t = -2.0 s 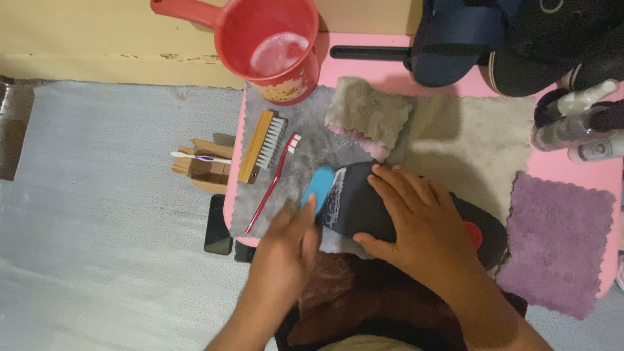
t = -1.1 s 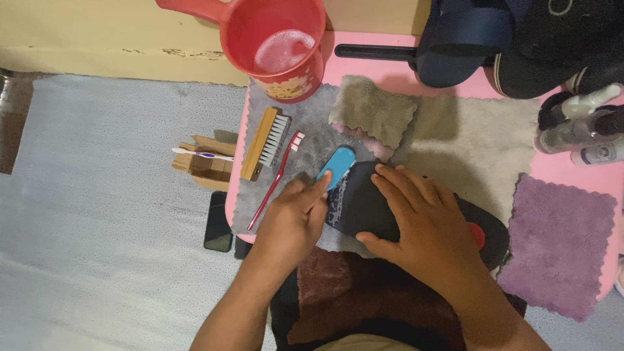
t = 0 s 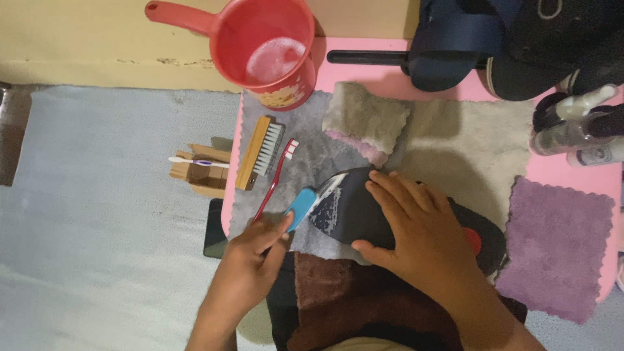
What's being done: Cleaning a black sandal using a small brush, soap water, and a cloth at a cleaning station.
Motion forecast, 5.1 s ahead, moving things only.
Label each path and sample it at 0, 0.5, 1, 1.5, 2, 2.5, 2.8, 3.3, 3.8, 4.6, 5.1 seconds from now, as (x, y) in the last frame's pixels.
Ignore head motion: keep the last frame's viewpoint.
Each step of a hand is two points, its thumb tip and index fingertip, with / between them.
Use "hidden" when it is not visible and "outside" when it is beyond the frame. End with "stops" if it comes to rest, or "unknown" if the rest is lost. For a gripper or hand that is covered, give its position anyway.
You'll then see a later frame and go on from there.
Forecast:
small blue scrub brush: (298, 212) (303, 216) (300, 211) (311, 232) (322, 233) (315, 215) (325, 231) (308, 223) (308, 201) (331, 196) (332, 192)
left hand: (287, 242)/(295, 214) (290, 246)/(300, 218) (288, 240)/(298, 214) (298, 265)/(307, 238) (310, 270)/(317, 238) (306, 251)/(309, 220) (316, 269)/(322, 239) (301, 260)/(306, 233) (305, 233)/(304, 204) (323, 229)/(328, 199) (323, 226)/(328, 196)

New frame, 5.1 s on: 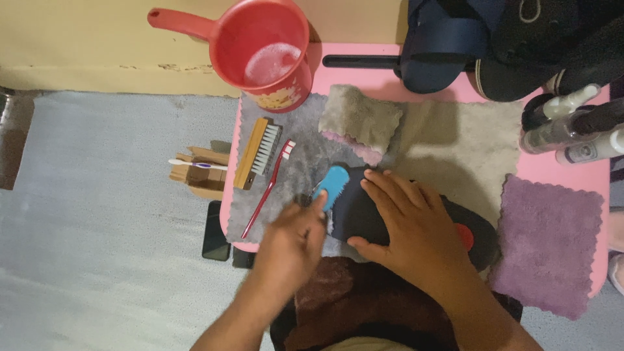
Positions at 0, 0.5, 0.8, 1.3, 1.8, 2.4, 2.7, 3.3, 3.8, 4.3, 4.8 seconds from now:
small blue scrub brush: (329, 190) (327, 187) (316, 180) (316, 181) (315, 186) (338, 188) (333, 182) (334, 178) (333, 199) (330, 210) (335, 226)
left hand: (321, 223)/(325, 194) (320, 218)/(326, 194) (308, 205)/(312, 181) (309, 207)/(313, 183) (306, 215)/(310, 188) (324, 216)/(331, 188) (325, 212)/(333, 190) (326, 209)/(332, 182) (325, 237)/(330, 202) (320, 248)/(324, 214) (322, 269)/(329, 232)
right hand: (353, 242)/(366, 182) (353, 242)/(366, 181) (352, 242)/(366, 181) (352, 241)/(366, 181) (355, 243)/(373, 174) (355, 242)/(378, 171) (357, 243)/(379, 172) (356, 244)/(378, 173) (357, 243)/(381, 173) (355, 252)/(379, 173) (359, 254)/(379, 173)

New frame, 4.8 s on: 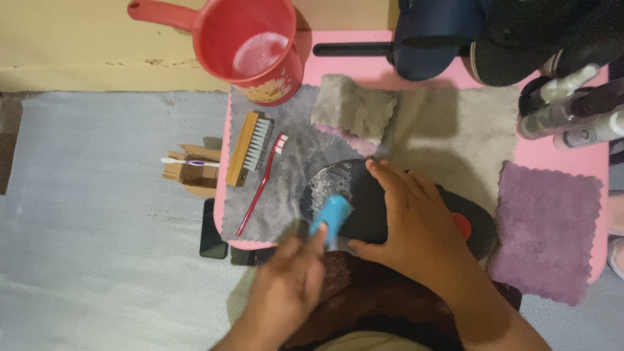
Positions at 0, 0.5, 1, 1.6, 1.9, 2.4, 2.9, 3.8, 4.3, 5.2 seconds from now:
small blue scrub brush: (329, 220) (328, 235) (313, 227) (303, 213) (294, 203) (296, 210) (305, 216) (307, 202) (302, 187) (321, 183)
left hand: (317, 264)/(322, 227) (315, 279)/(321, 244) (304, 264)/(309, 238) (295, 247)/(294, 220) (286, 233)/(286, 208) (291, 243)/(288, 215) (296, 253)/(296, 224) (298, 242)/(301, 205) (294, 217)/(298, 191) (314, 214)/(319, 193)

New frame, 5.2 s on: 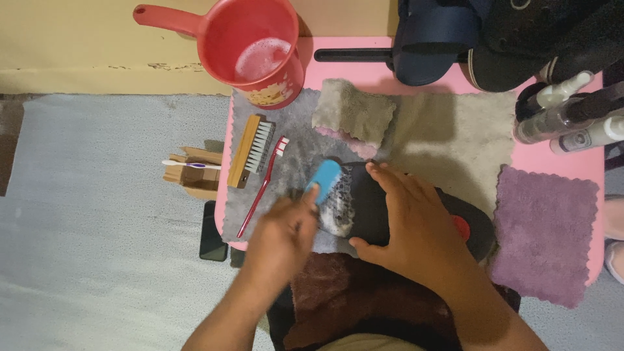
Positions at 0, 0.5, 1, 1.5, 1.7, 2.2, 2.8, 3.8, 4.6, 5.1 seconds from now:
small blue scrub brush: (322, 184) (322, 171) (335, 210) (333, 211) (334, 170) (329, 200) (328, 235) (300, 200) (315, 190) (323, 187)
left hand: (315, 216)/(320, 194) (313, 197)/(318, 171) (319, 251)/(326, 216) (320, 256)/(325, 218) (330, 201)/(333, 169) (321, 236)/(325, 202) (317, 273)/(321, 240) (296, 231)/(296, 201) (309, 221)/(312, 192) (313, 215)/(322, 192)

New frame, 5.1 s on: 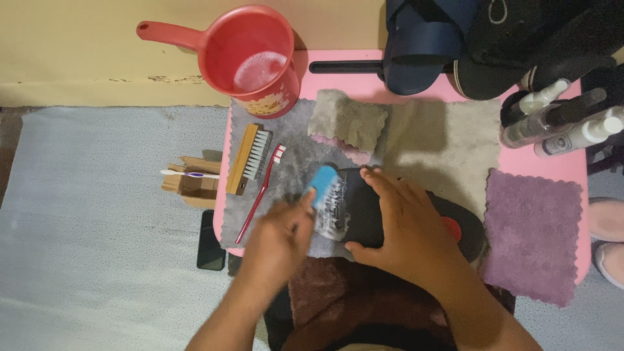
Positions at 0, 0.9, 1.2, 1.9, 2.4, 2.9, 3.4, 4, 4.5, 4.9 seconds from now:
small blue scrub brush: (319, 189) (313, 221) (325, 232) (278, 213) (276, 215) (276, 212) (278, 201) stops
small beige and pink cloth: (347, 126) (347, 126) (347, 126) (347, 126) (342, 125) (345, 127) (341, 211) (331, 272) (283, 246) (315, 183)
left hand: (310, 219)/(318, 197) (306, 255)/(310, 227) (306, 264)/(310, 233) (266, 231)/(269, 229) (267, 240)/(265, 228) (279, 239)/(280, 225) (325, 242)/(287, 191) (296, 304)/(305, 280) (254, 233)/(254, 222) (326, 193)/(314, 178)
right hand: (351, 248)/(365, 173) (352, 247)/(367, 174) (352, 247)/(365, 173) (368, 209)/(364, 180) (362, 159)/(369, 147) (375, 115)/(371, 118) (359, 151)/(355, 168) (374, 256)/(381, 223) (447, 319)/(447, 307) (377, 270)/(391, 247)

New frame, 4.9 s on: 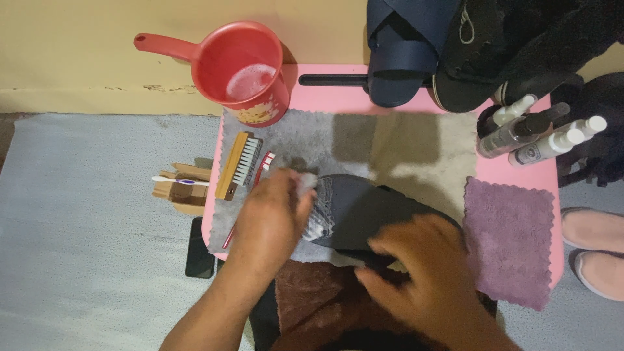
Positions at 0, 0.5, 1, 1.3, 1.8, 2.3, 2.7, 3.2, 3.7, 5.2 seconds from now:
small beige and pink cloth: (300, 187) (310, 185) (319, 176) (315, 204) (319, 197) (297, 229) (316, 183) (303, 207) (312, 245) (293, 188)
left hand: (310, 196)/(299, 182) (305, 185)/(320, 175) (311, 178)/(325, 167) (308, 222)/(322, 204) (311, 211)/(327, 193) (291, 220)/(311, 213) (309, 193)/(323, 175) (294, 207)/(310, 195) (308, 253)/(322, 236) (282, 193)/(299, 179)
right hand: (359, 271)/(373, 249) (339, 245)/(351, 202) (338, 244)/(350, 202) (337, 245)/(352, 200) (337, 246)/(352, 202) (338, 249)/(351, 203) (338, 249)/(351, 203) (337, 249)/(351, 204) (339, 247)/(352, 204) (342, 252)/(351, 205)

